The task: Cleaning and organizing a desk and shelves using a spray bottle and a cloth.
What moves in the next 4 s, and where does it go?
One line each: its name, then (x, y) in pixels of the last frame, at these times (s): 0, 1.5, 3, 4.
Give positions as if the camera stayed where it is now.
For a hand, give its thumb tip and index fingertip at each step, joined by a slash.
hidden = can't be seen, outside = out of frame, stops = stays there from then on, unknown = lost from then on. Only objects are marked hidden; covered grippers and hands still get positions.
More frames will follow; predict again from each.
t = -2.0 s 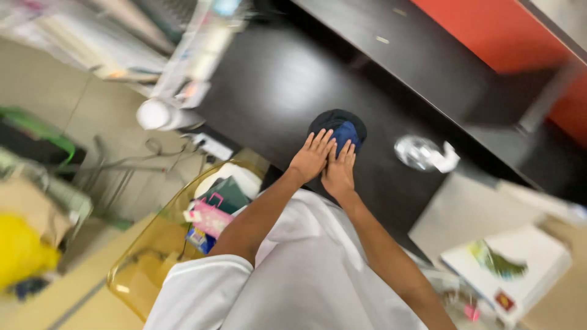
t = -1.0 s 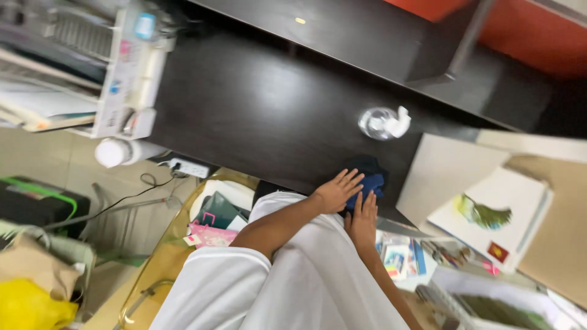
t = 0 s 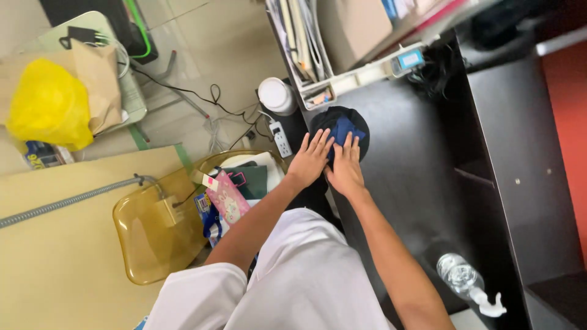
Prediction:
blue and black cloth: (340, 134) (460, 141) outside outside
left hand: (328, 163)/(333, 140) (473, 152)/(484, 141) outside outside
right hand: (328, 167)/(338, 142) (477, 163)/(494, 150) outside outside

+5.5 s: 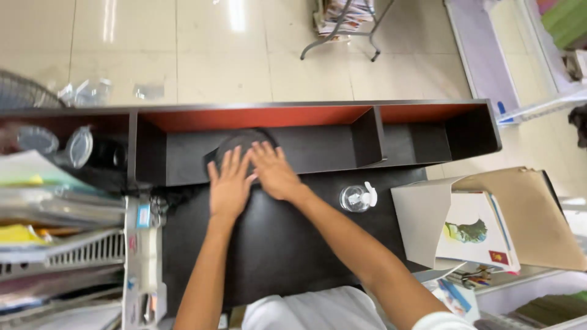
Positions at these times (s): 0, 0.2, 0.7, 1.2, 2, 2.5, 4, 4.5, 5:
blue and black cloth: (242, 152) (247, 151) (286, 161) (322, 171) (323, 175) (349, 127) (167, 67) (324, 90) (353, 85)
left hand: (256, 176)/(248, 151) (263, 180)/(253, 152) (324, 174)/(320, 149) (317, 211)/(311, 189) (325, 183)/(322, 180) (330, 137)/(317, 117) (191, 113)/(176, 94) (343, 107)/(337, 76) (347, 104)/(347, 72)
right hand: (256, 172)/(253, 148) (260, 176)/(258, 151) (333, 178)/(333, 159) (343, 237)/(338, 223) (352, 239)/(349, 224) (359, 159)/(363, 138) (202, 110)/(171, 86) (359, 107)/(345, 80) (347, 101)/(350, 75)

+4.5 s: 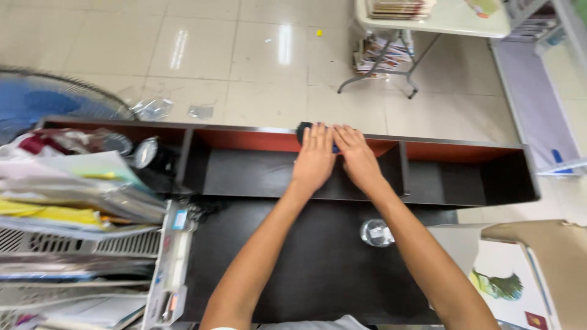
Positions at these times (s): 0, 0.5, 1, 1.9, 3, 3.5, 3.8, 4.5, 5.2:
blue and black cloth: (316, 137) (343, 134) (294, 127) (431, 142) (483, 175) (430, 137) (393, 143) (376, 158) (326, 236)
left hand: (333, 153)/(327, 125) (335, 151)/(335, 122) (301, 142)/(293, 116) (415, 160)/(420, 139) (491, 197)/(489, 177) (432, 159)/(430, 137) (394, 171)/(391, 148) (376, 182)/(377, 157) (329, 248)/(323, 217)
right hand: (348, 154)/(333, 129) (336, 148)/(339, 125) (304, 134)/(300, 122) (425, 155)/(422, 145) (506, 193)/(493, 191) (455, 156)/(441, 142) (404, 169)/(394, 151) (385, 181)/(379, 160) (343, 244)/(326, 224)

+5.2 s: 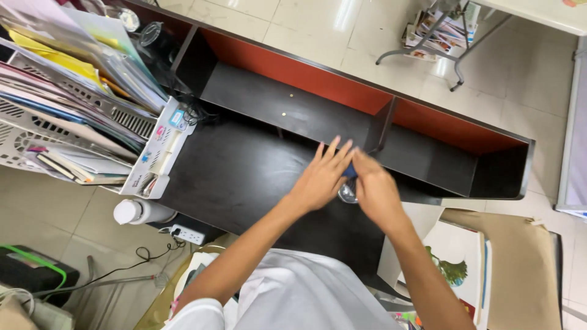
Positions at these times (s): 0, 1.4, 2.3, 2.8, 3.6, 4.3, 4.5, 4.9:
blue and black cloth: (349, 169) (186, 71) (164, 49) (154, 39) (369, 82) (323, 127) stops
left hand: (348, 179)/(354, 148) (161, 94)/(156, 72) (162, 36)/(157, 21) (175, 33)/(173, 25) (353, 88)/(359, 67) (299, 145)/(306, 126) (299, 144)/(304, 121) (308, 147)/(309, 114)
right hand: (363, 179)/(354, 155) (176, 93)/(153, 71) (150, 26)/(137, 18) (171, 27)/(166, 28) (368, 97)/(356, 68) (308, 152)/(311, 128) (304, 152)/(312, 127) (328, 235)/(332, 239)

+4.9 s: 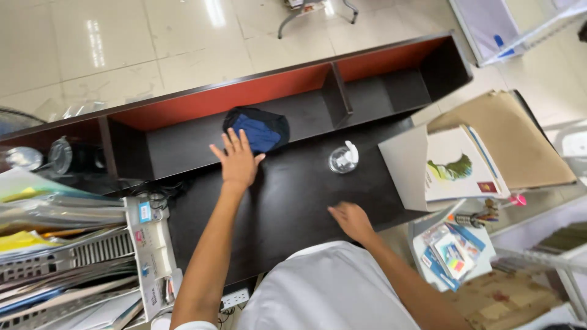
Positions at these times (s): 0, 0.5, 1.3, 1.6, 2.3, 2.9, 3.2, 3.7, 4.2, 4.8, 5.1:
white file box with books and folders: (459, 158) (459, 158) (464, 138) (469, 159) (460, 250) (296, 274) (222, 257) (189, 249) (176, 264) (212, 271) (212, 271)
left hand: (261, 155)/(239, 129) (406, 180)/(401, 172) (425, 178)/(406, 159) (425, 196)/(409, 174) (419, 304)/(393, 279) (280, 328)/(251, 318) (200, 305)/(180, 287) (149, 292)/(144, 284) (139, 319)/(123, 317) outside outside
right hand: (332, 209)/(337, 209) (493, 218)/(497, 211) (471, 143)/(454, 143) (454, 137)/(434, 140) (422, 195)/(405, 220) (260, 227)/(254, 245) (201, 214)/(193, 229) (179, 214)/(174, 220) (184, 221)/(179, 219) (357, 227)/(362, 234) (374, 225)/(371, 226)

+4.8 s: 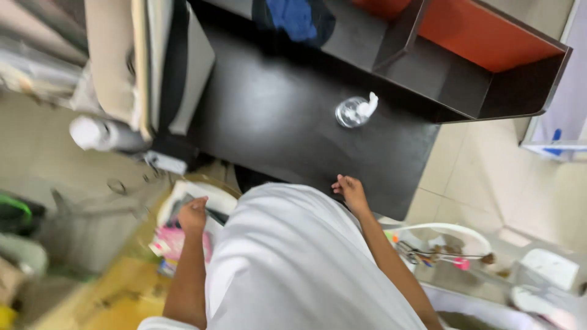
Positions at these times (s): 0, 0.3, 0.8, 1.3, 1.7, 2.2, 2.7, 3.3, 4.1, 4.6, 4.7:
clear spray bottle: (355, 111) (355, 111) (355, 111) (355, 111) (355, 111) (416, 62) (386, 77) (370, 177) (359, 181) (357, 178) (357, 174)
pink bunny notebook: (174, 244) (174, 244) (174, 244) (174, 244) (174, 244) (181, 190) (181, 231) (288, 153) (322, 135) stops
left hand: (204, 200)/(205, 201) (251, 249)/(251, 252) (266, 268)/(266, 268) (270, 255)/(270, 254) (231, 206)/(206, 214) (199, 198)/(183, 198) (198, 254)/(189, 253) (294, 199)/(287, 186) (310, 167)/(301, 142) (305, 166)/(293, 139) (305, 166)/(294, 139)
right hand: (339, 177)/(335, 186) (351, 189)/(347, 189) (343, 197)/(340, 196) (350, 203)/(347, 202) (353, 173)/(360, 167) (408, 75)/(427, 66) (380, 84)/(395, 69) (373, 172)/(372, 160) (342, 169)/(345, 163) (337, 164)/(344, 160) (339, 160)/(345, 155)

